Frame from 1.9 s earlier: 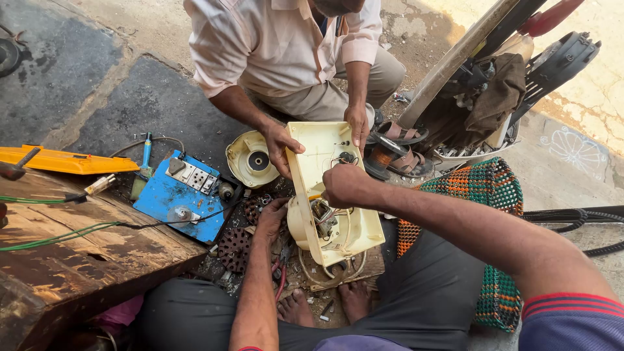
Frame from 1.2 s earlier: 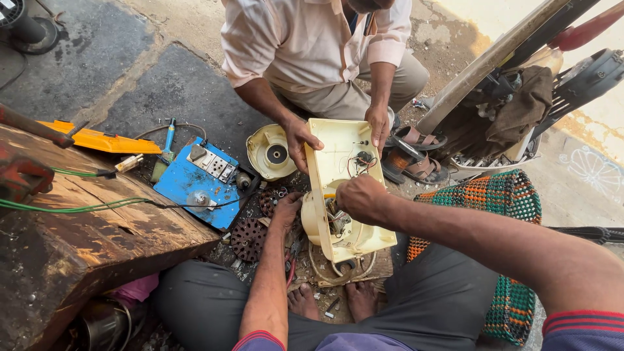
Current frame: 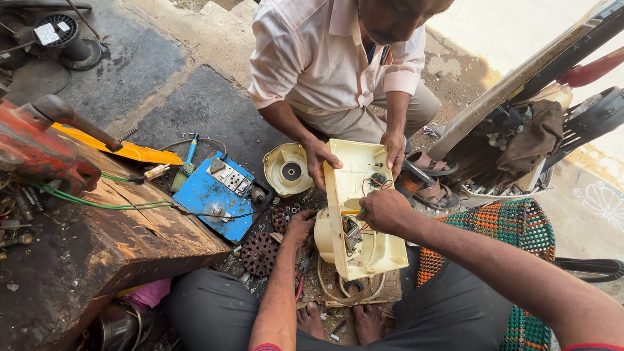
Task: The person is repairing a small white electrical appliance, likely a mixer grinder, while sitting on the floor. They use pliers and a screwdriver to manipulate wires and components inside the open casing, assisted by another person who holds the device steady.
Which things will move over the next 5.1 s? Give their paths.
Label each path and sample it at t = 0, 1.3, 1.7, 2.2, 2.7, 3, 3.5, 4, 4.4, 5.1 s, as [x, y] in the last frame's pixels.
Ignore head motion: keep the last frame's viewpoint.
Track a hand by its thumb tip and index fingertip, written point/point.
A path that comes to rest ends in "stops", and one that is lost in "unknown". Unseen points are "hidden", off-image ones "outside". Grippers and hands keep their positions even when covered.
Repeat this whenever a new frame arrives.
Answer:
cream mixer grinder body: [361, 209] [362, 200] [362, 197] [366, 191] [363, 194] stops
green and yellow screwdriver: [357, 212] [357, 208] [358, 209] [375, 203] [381, 207] [381, 207] [378, 201] [381, 205] stops
right hand: [359, 217]/[373, 214] [367, 214]/[377, 213] [370, 217]/[377, 215] [379, 213]/[387, 207] [383, 217]/[388, 204] [378, 212]/[390, 210] [378, 209]/[383, 201] [379, 211]/[397, 211] [381, 212]/[395, 212] [381, 214]/[390, 203]

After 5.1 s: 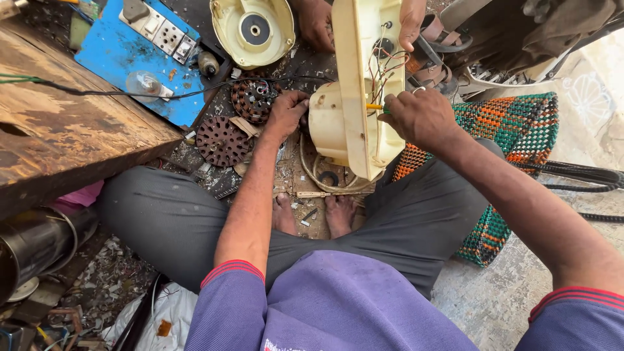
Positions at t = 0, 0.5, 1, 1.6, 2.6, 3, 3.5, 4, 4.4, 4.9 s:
green and yellow screwdriver: [383, 108] [387, 121] [388, 122] [384, 109] [379, 108] [384, 106] [386, 101] [389, 99] stops
red-handled pliers: [275, 167] [275, 167] [275, 167] [275, 167] [275, 167] [275, 167] [275, 167] [278, 168] [291, 148] [296, 131]
left hand: [310, 102]/[313, 102] [312, 105]/[315, 101] [312, 104]/[313, 101] [310, 104]/[311, 102] [304, 104]/[305, 97] [293, 98]/[296, 96] [278, 147]/[272, 135] [283, 154]/[278, 162] [302, 170]/[300, 163] [301, 155]/[309, 140]
right hand: [380, 120]/[394, 106] [385, 121]/[387, 118] [385, 128]/[386, 114] [381, 118]/[393, 107] [376, 117]/[390, 103] [377, 113]/[396, 110] [382, 110]/[397, 105] [383, 105]/[391, 97] [385, 101]/[392, 93] [386, 102]/[394, 93]

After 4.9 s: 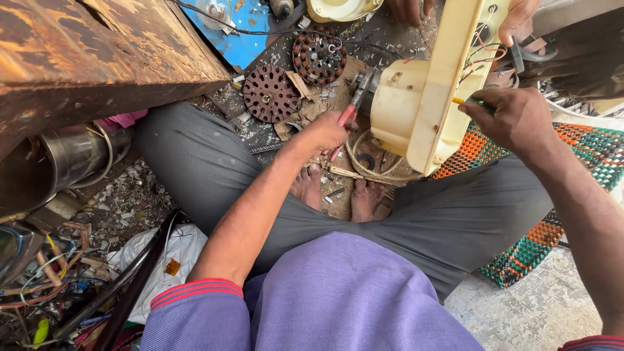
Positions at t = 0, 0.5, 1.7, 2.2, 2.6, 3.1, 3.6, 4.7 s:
green and yellow screwdriver: [470, 102] [470, 98] [473, 93] [490, 101] [506, 91] hidden hidden [480, 101]
red-handled pliers: [350, 109] [358, 99] [351, 79] [365, 87] [350, 58] [347, 55] [344, 56] [346, 79]
left hand: [346, 135]/[358, 122] [352, 135]/[362, 121] [328, 96]/[331, 81] [354, 113]/[340, 98] [313, 76]/[336, 64] [347, 82]/[344, 56] [352, 85]/[339, 53] [322, 107]/[325, 96]
right hand: [464, 108]/[474, 101] [464, 105]/[474, 98] [467, 103]/[476, 95] [482, 100]/[488, 93] [495, 95]/[492, 86] [500, 108]/[491, 99] [495, 103]/[489, 92] [474, 103]/[482, 96]

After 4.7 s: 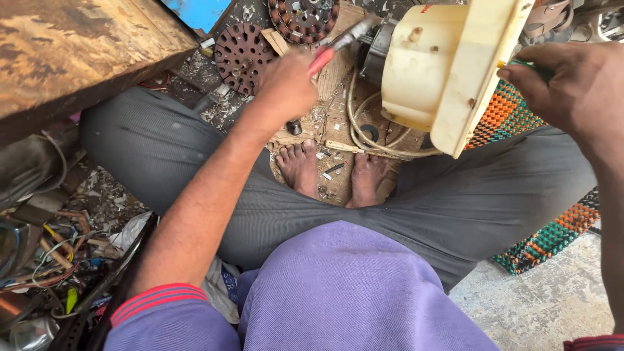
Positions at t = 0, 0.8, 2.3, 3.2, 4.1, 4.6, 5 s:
green and yellow screwdriver: [515, 65] [519, 63] [515, 73] [521, 61] [520, 76] [519, 55] [534, 54]
red-handled pliers: [327, 53] [365, 70] [370, 67] [367, 78] [364, 81] [350, 55] [374, 67]
left hand: [309, 80]/[314, 64] [349, 108]/[359, 94] [352, 107]/[365, 101] [353, 122]/[361, 117] [350, 117]/[360, 112] [367, 73]/[364, 78] [383, 98]/[380, 101]
right hand: [506, 69]/[519, 57] [509, 68]/[524, 53] [501, 80]/[519, 70] [519, 84]/[522, 58] [512, 89]/[529, 69] [508, 72]/[527, 59] [511, 60]/[527, 46]

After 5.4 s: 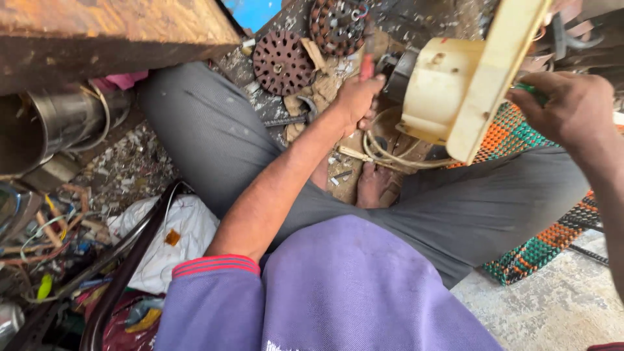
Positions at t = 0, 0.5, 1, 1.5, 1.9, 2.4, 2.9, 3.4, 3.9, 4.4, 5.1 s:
green and yellow screwdriver: [525, 88] [536, 85] [531, 88] [535, 76] [534, 80] [530, 87] [527, 87] [528, 90] stops
red-handled pliers: [368, 62] [391, 78] [391, 74] [397, 73] [396, 78] [396, 81] [379, 76] [388, 90] [400, 94] [404, 92] [392, 94]
left hand: [386, 77]/[381, 90] [400, 100]/[390, 109] [405, 98]/[404, 103] [402, 96]/[391, 110] [403, 101]/[393, 111] [402, 104]/[403, 93] [372, 115]/[368, 100] [373, 119]/[377, 111] [391, 131]/[392, 126] [397, 127]/[401, 120] [377, 133]/[385, 126]
right hand: [518, 94]/[532, 86] [522, 90]/[535, 80] [526, 89]/[544, 79] [519, 84]/[532, 78] [542, 78]/[548, 68] [521, 94]/[533, 83] [525, 87]/[532, 102] [522, 98]/[533, 85] [522, 96]/[534, 84] [520, 96]/[531, 85] [518, 102]/[525, 86]

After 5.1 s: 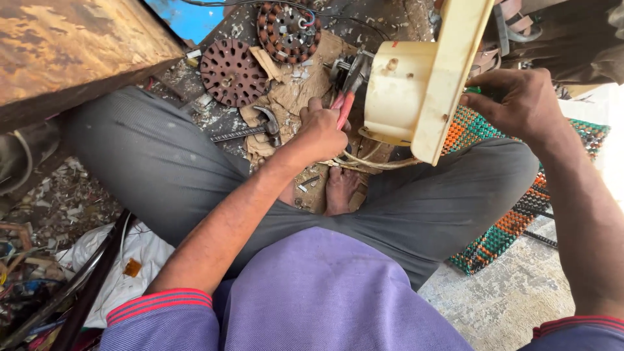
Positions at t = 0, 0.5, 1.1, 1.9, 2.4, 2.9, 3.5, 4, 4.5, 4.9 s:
green and yellow screwdriver: [474, 91] [474, 94] [473, 93] [475, 92] [469, 102] [469, 104] [473, 96] [463, 111] [468, 102] [476, 90]
red-handled pliers: [346, 98] [349, 102] [351, 106] [339, 97] [335, 111] [350, 118] [357, 109] [353, 109] stops
left hand: [335, 139]/[343, 130] [337, 138]/[346, 131] [344, 146]/[352, 128] [351, 128]/[330, 133] [333, 140]/[340, 126] [348, 144]/[356, 137] [349, 136]/[354, 134] [348, 136]/[351, 138] stops
right hand: [465, 100]/[470, 83] [467, 101]/[472, 85] [467, 100]/[471, 84] [466, 103]/[473, 86] [461, 110]/[468, 97] [461, 113]/[468, 98] [463, 103]/[473, 94] [463, 109]/[461, 120] [476, 88]/[468, 90] [476, 95]/[483, 81]

